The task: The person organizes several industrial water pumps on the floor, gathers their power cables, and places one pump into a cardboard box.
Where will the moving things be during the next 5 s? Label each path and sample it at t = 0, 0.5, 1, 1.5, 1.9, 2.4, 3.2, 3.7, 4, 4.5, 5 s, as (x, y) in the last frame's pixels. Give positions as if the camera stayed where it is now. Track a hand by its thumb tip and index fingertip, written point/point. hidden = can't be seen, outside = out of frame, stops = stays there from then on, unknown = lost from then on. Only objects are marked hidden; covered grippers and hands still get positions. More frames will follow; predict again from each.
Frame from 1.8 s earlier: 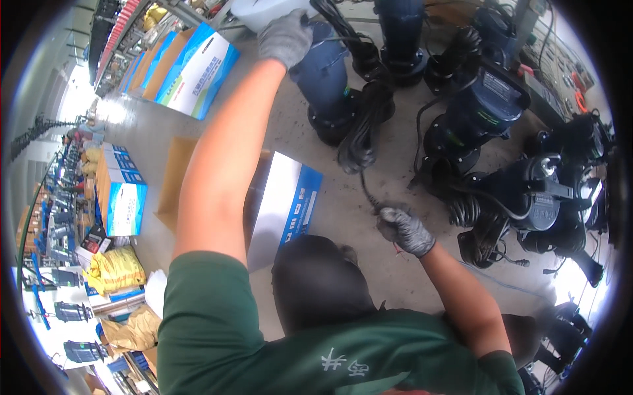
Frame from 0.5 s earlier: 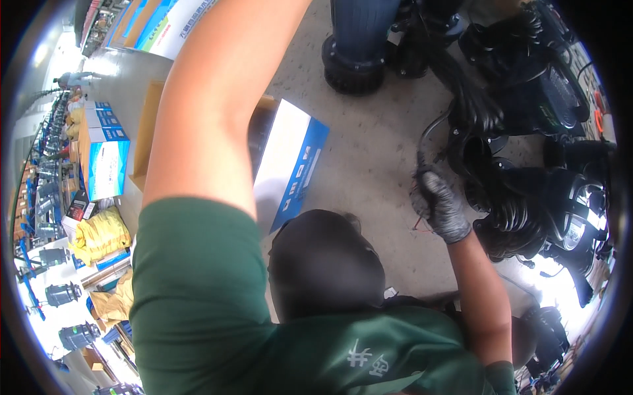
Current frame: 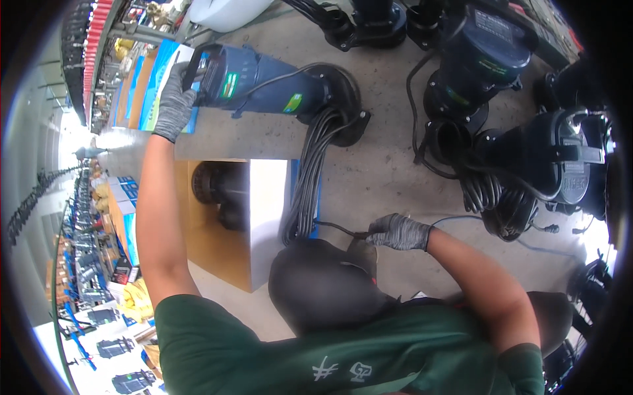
blue submersible water pump: (277, 89) (287, 112) (264, 123) (252, 124) (278, 112) (295, 82) (278, 87) (278, 87) (278, 87) (278, 87) (272, 87)
test lead with black connector: (368, 236) (363, 244) (358, 246) (355, 246) (363, 241) (377, 234) (391, 233) (376, 227) (383, 220) (387, 202) (395, 206)
bundled black power cable: (309, 178) (336, 187) (314, 191) (304, 189) (322, 188) (339, 183) (353, 183) (319, 184) (316, 172) (318, 167) (268, 72)
left hand: (190, 91)/(188, 65) (211, 124)/(218, 94) (191, 133)/(187, 116) (178, 134)/(174, 122) (201, 111)/(199, 95) (231, 64)/(218, 45) (269, 17)/(253, 18) (333, 67)/(324, 52) (371, 237)/(371, 222) (378, 212)/(368, 198) (348, 130)/(349, 119)
right hand: (367, 238)/(370, 234) (366, 251)/(368, 243) (357, 252)/(357, 246) (356, 251)/(360, 244) (366, 252)/(368, 243) (381, 238)/(379, 230) (389, 240)/(393, 232) (372, 232)/(374, 222) (375, 224)/(377, 212) (386, 201)/(382, 194) (397, 197)/(393, 191)

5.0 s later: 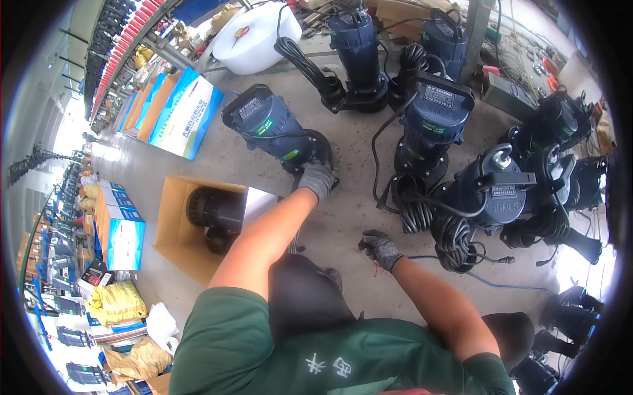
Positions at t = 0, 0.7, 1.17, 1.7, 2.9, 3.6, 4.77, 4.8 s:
blue submersible water pump: (277, 133) (244, 98) stops
blue submersible water pump: (358, 55) (358, 55) (351, 61) (326, 108) stops
test lead with black connector: (364, 245) (400, 269) (382, 258) (368, 247) (369, 198) (376, 195) (379, 204) (377, 202)
bundled black power cable: (302, 64) (302, 64) (299, 77) (267, 147) (271, 157) (265, 154) (282, 154) (282, 152)
left hand: (331, 178)/(333, 169) (320, 106)/(318, 96) (344, 108)/(340, 104) (331, 160)/(328, 156) (352, 185)/(359, 163) (355, 189)/(359, 182) (367, 199)/(367, 185) (365, 191)/(364, 177)
right hand: (366, 237)/(363, 233) (396, 269)/(396, 259) (382, 253)/(381, 248) (367, 242)/(365, 236) (366, 199)/(365, 195) (377, 199)/(377, 188) (375, 206)/(379, 190) (376, 207)/(379, 192)

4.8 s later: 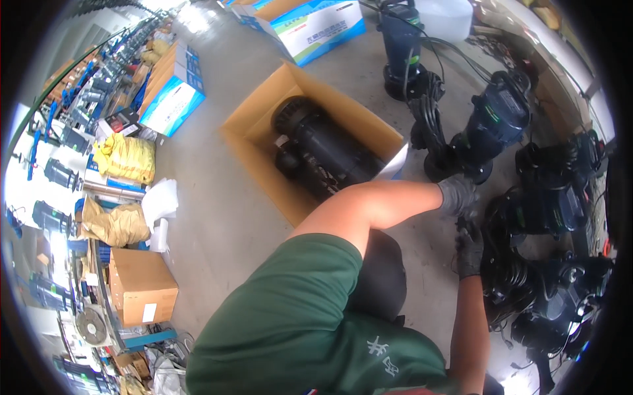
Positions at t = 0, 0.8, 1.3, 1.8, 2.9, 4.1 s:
blue submersible water pump: (492, 125) (486, 124) (465, 120) (473, 122) (491, 130) (511, 148)
test lead with black connector: (464, 227) (454, 232) (461, 235) (466, 231) (460, 227) (422, 242)
bundled black power cable: (429, 128) (417, 117) (420, 119) (422, 120) (437, 120) (449, 123)
left hand: (465, 213)/(470, 200) (474, 163)/(473, 148) (490, 122)/(501, 103) (500, 132)/(507, 106) (462, 165)/(459, 159) (513, 137)/(517, 104)
right hand: (462, 231)/(469, 220) (454, 234)/(462, 219) (465, 231)/(471, 216) (465, 222)/(465, 220) (462, 228)/(465, 220) (424, 240)/(419, 240)

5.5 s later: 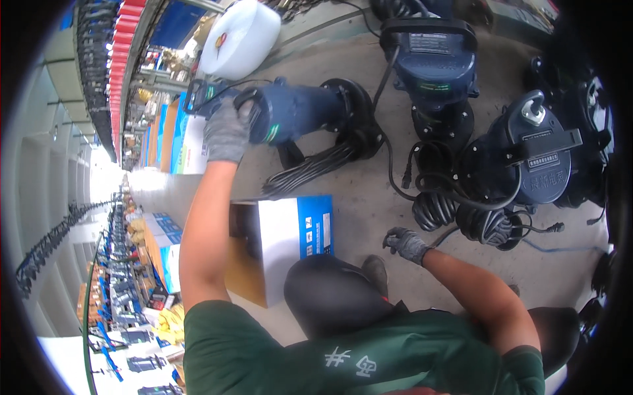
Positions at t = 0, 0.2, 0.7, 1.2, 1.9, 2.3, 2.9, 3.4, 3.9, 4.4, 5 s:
blue submersible water pump: (302, 112) (302, 96) (302, 69) (297, 58) (262, 53) stops
blue submersible water pump: outside outside outside outside outside outside outside (337, 54) (327, 93) stops
test lead with black connector: (390, 240) (394, 242) (410, 243) (408, 245) (413, 243) (419, 244) (417, 249) (405, 247) (396, 225) (389, 201) (388, 186)
bundled black power cable: (307, 170) (346, 144) (341, 37) (364, 39) (296, 66) (310, 4) stops
bundled black power cable: hidden hidden hidden hidden (397, 18) (397, 18) (415, 28) (369, 77) (305, 124) (297, 132) (293, 139)
left hand: (249, 100)/(234, 100) (259, 67)/(245, 70) (244, 19)/(238, 23) outside (241, 36)/(239, 34) (315, 15)/(311, 9) (400, 65)/(398, 59) (368, 125)/(364, 124) (324, 149)/(320, 143) (367, 150)/(359, 148) (367, 168)/(370, 161)
right hand: (387, 241)/(386, 243) (392, 244)/(392, 241) (409, 242)/(409, 240) (408, 242)/(408, 238) (413, 240)/(413, 237) (416, 239)/(417, 237) (416, 245)/(417, 243) (402, 244)/(403, 245) (393, 224)/(391, 229) (390, 199)/(387, 199) (383, 188)/(380, 187)

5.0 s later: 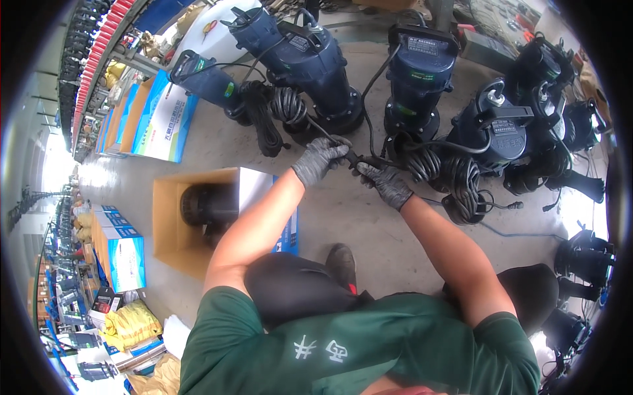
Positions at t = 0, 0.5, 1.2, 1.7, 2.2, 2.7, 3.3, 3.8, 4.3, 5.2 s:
blue submersible water pump: (321, 79) (321, 79) (323, 73) (273, 92) (284, 93) (315, 98) (321, 71) (278, 87) (319, 66) (311, 73)
test lead with black connector: (364, 165) (348, 160) (316, 193) (295, 180) (304, 183) (321, 199) (363, 188) (390, 194) stops
bundled black power cable: (288, 107) (286, 104) (286, 127) (278, 126) (276, 135) (267, 151) (374, 110) (385, 116) stops
left hand: (345, 147)/(347, 143) (340, 156)/(341, 152) (300, 23)/(288, 14) (209, 66)/(212, 57) (223, 80)/(225, 71) (305, 91)/(291, 77) (309, 10)/(299, 15) (297, 37)/(293, 33) (363, 100)/(365, 104) (353, 104)/(355, 97)
right hand: (361, 165)/(355, 166) (344, 159)/(343, 157) (305, 200)/(310, 184) (294, 200)/(297, 170) (303, 200)/(302, 178) (314, 202)/(319, 199) (360, 179)/(355, 183) (387, 176)/(387, 170) (394, 175)/(392, 173) (389, 180)/(388, 178)

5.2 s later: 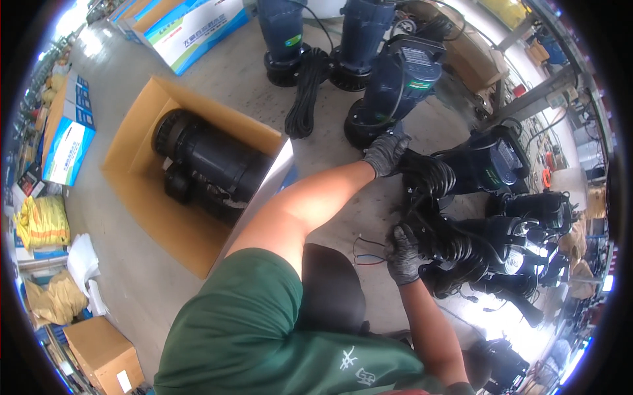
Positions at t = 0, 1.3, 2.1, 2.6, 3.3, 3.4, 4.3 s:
blue submersible water pump: (394, 91) (416, 69) (408, 61) stops
test lead with black connector: (392, 242) hidden hidden (360, 236) (199, 163) (196, 170) (237, 178)
bundled black power cable: (428, 176) (446, 132) (445, 113) stops
left hand: (408, 144)/(409, 139) (426, 137)/(424, 113) (213, 171)/(209, 164) (234, 193)/(236, 187) (225, 209)/(231, 204) (226, 206)/(233, 201) (204, 185)/(212, 174)
right hand: (397, 230)/(395, 227) (376, 250)/(371, 241) (363, 247)/(354, 223) (359, 232)/(360, 209) (199, 153)/(204, 137) (187, 162)/(187, 152) (230, 176)/(236, 167)

